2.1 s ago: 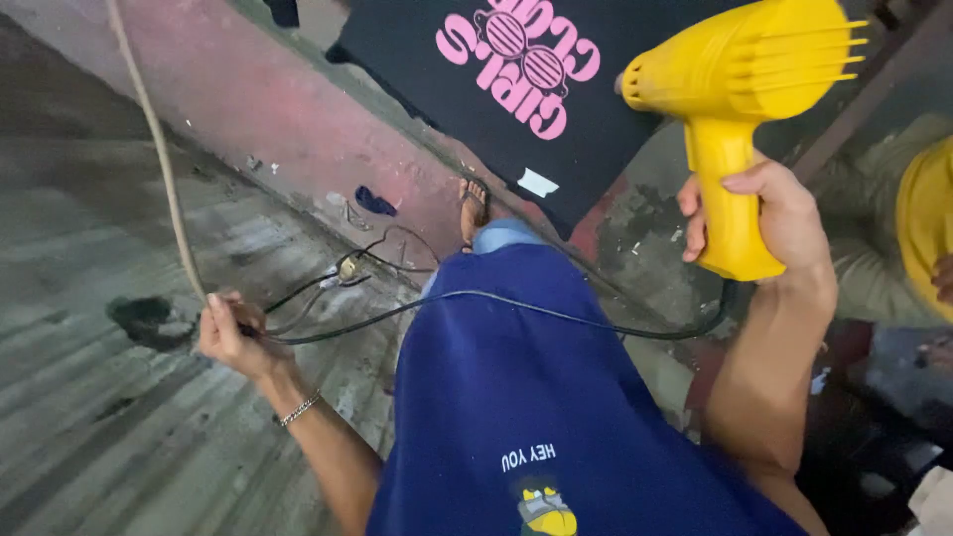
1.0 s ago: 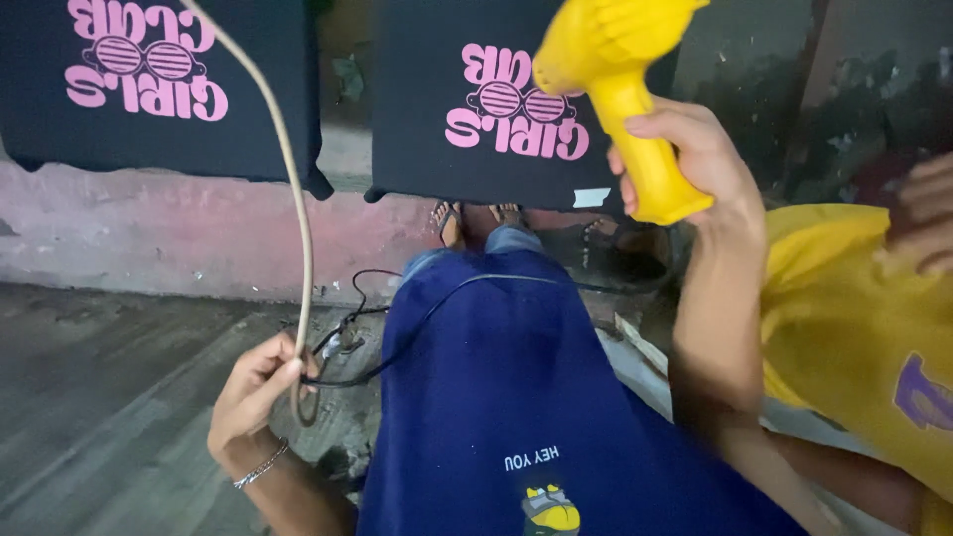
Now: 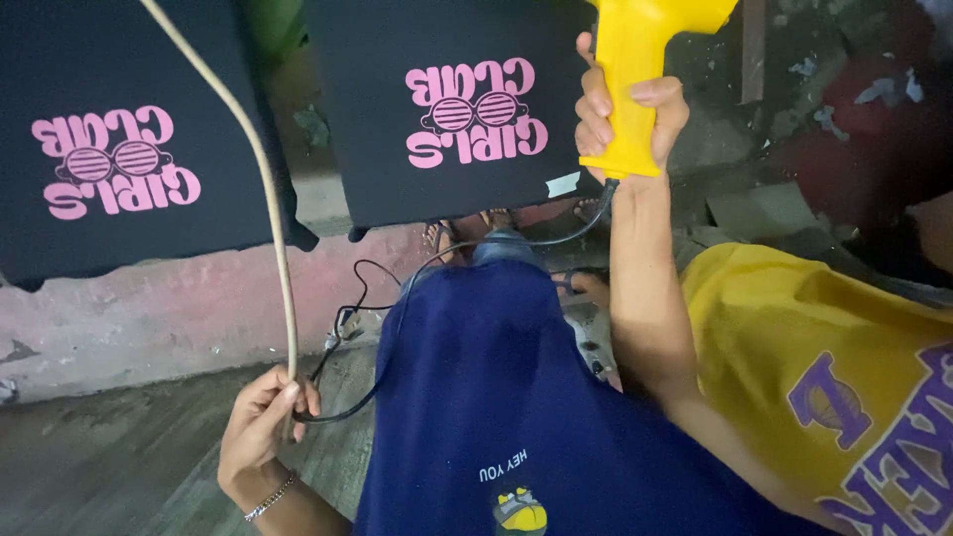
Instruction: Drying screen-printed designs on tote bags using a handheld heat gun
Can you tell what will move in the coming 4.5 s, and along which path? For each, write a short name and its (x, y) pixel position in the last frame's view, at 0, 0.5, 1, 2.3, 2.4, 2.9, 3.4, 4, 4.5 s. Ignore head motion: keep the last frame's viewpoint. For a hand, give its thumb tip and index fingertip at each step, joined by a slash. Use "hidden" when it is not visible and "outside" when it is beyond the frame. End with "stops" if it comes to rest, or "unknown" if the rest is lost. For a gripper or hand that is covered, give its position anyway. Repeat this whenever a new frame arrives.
yellow heat gun: (637, 37) (641, 25) (627, 24) (645, 8) (644, 5) (637, 4) (630, 1) stops
beige and black power cord: (292, 342) (271, 315) (258, 302) (215, 270) (218, 271) (229, 270) (230, 273) (231, 273) (236, 287)
left hand: (295, 386)/(301, 405) (283, 368)/(288, 324) (275, 354)/(289, 373) (233, 323)/(263, 325) (235, 321)/(268, 325) (244, 317)/(278, 328) (246, 321)/(279, 331) (247, 319)/(280, 330) (249, 332)/(283, 339)
right hand: (642, 96)/(589, 56) (634, 112)/(586, 66) (630, 96)/(573, 65) (650, 83)/(588, 68) (649, 80)/(586, 66) (642, 79)/(582, 66) (635, 76)/(575, 64) (634, 78)/(577, 66) (630, 68)/(572, 60)

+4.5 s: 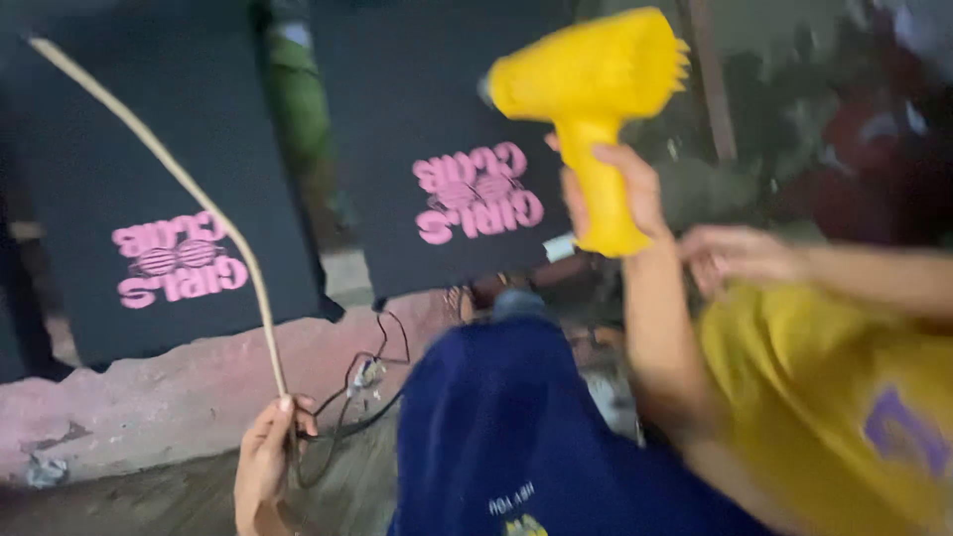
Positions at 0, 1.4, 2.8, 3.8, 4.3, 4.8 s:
yellow heat gun: (587, 97) (569, 122) (446, 196) (451, 184) (526, 186) (577, 169)
beige and black power cord: (274, 357) (244, 364) (250, 356) (240, 368) (244, 346) (242, 338)
left hand: (284, 399)/(315, 404) (266, 389)/(284, 427) (272, 377)/(290, 397) (263, 385)/(284, 405) (264, 362)/(283, 383) (262, 354)/(282, 386)
right hand: (594, 151)/(549, 146) (571, 158)/(566, 174) (452, 226)/(465, 244) (457, 216)/(471, 236) (528, 212)/(537, 239) (581, 206)/(583, 228)

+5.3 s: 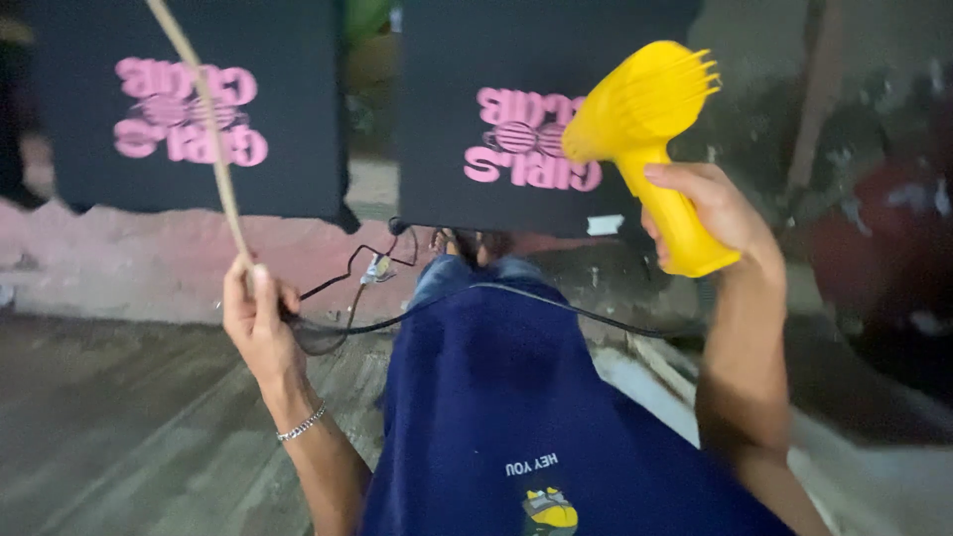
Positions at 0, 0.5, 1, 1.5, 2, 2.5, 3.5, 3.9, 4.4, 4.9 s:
yellow heat gun: (640, 127) (385, 85) (31, 36) (83, 35) (34, 41) (131, 88) (141, 133) (89, 104) (90, 136) outside
beige and black power cord: (238, 235) (85, 279) outside outside outside outside outside outside outside outside
left hand: (259, 269)/(261, 253) (108, 306)/(134, 325) outside outside outside outside outside outside outside outside
right hand: (640, 170)/(636, 203) (402, 145)/(401, 156) (39, 90)/(94, 112) (87, 95)/(136, 109) (37, 96)/(93, 108) (121, 135)/(178, 145) (119, 177)/(171, 203) (78, 164)/(123, 181) (82, 185)/(129, 206) outside/(12, 169)

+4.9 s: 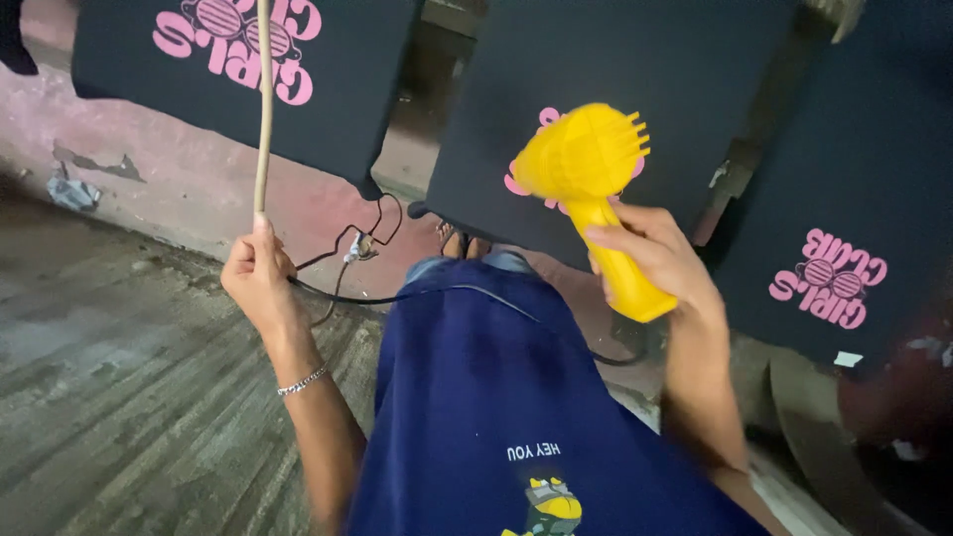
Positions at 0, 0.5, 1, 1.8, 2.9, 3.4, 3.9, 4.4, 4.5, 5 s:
yellow heat gun: (582, 179) (500, 89) outside outside outside outside outside (199, 17) (208, 14) (258, 75)
beige and black power cord: (261, 186) (133, 154) outside outside outside outside outside outside outside outside
left hand: (259, 219)/(279, 248) (138, 191)/(168, 220) outside outside outside outside outside outside outside outside
right hand: (581, 224)/(572, 234) (501, 155)/(488, 159) (251, 37)/(276, 59) outside/(187, 27) outside (30, 7)/(97, 47) (138, 39)/(186, 73) (183, 69)/(229, 105) (188, 66)/(235, 101) (243, 129)/(273, 146)

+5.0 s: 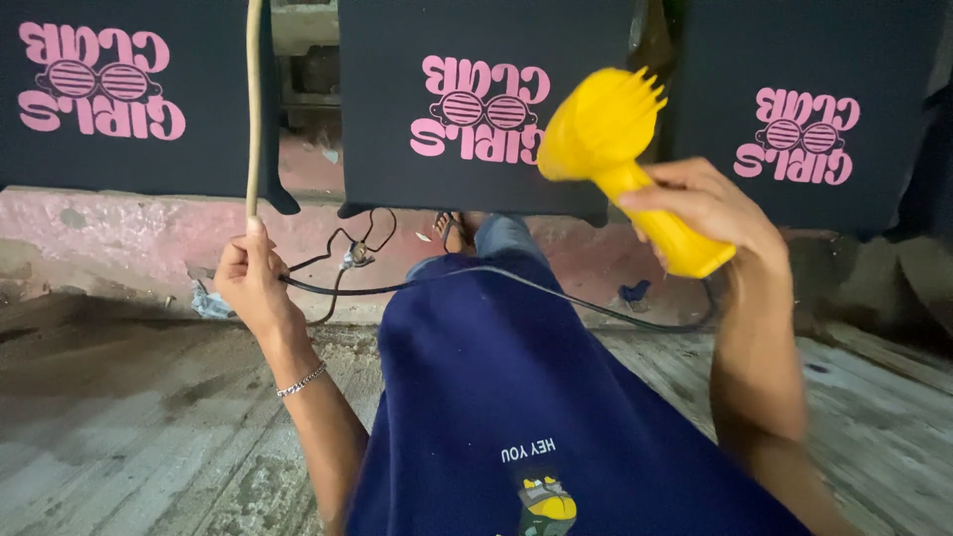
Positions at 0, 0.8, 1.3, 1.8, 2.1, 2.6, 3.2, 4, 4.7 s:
yellow heat gun: (608, 149) (565, 90) (540, 24) (297, 72) (71, 26) (31, 6) outside outside outside
beige and black power cord: (252, 188) (222, 227) (189, 241) outside outside outside outside outside outside
left hand: (251, 222)/(267, 265) (227, 259)/(248, 280) (198, 274)/(221, 292) outside outside outside outside outside outside
right hand: (621, 201)/(612, 206) (578, 140)/(583, 152) (557, 79)/(556, 101) (321, 139)/(329, 140) (81, 93)/(128, 101) (29, 67)/(92, 81) outside/(3, 70) outside outside

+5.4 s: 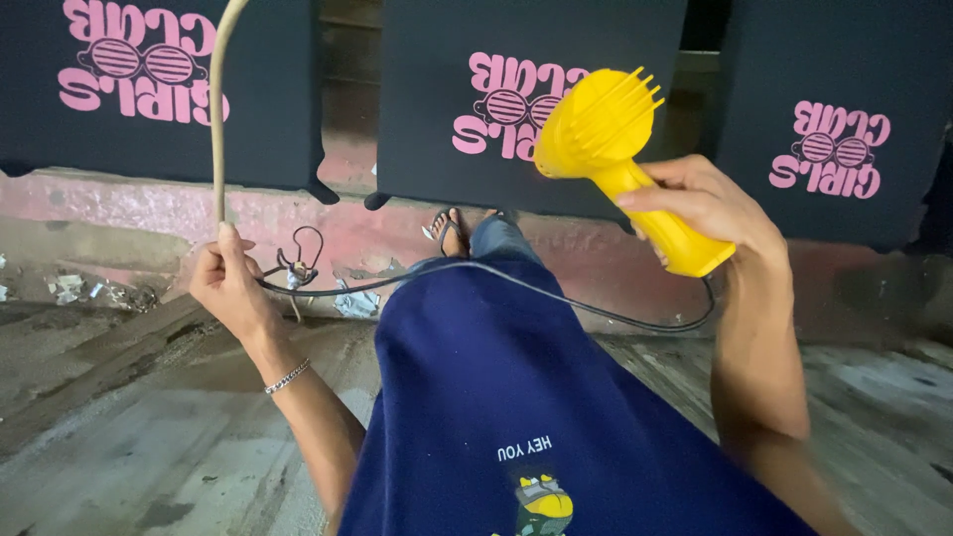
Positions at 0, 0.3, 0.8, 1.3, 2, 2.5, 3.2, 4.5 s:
yellow heat gun: (603, 146) (637, 138) (620, 100) (615, 47) (152, 36) outside outside outside
beige and black power cord: (219, 195) (224, 189) (219, 184) (186, 184) outside outside outside outside
left hand: (224, 225)/(250, 246) (230, 222)/(259, 245) (223, 217)/(259, 245) (193, 220)/(229, 246) outside outside outside outside
right hand: (621, 192)/(613, 208) (642, 183)/(637, 201) (631, 155)/(624, 164) (622, 112)/(616, 123) (172, 104)/(194, 119) outside outside outside

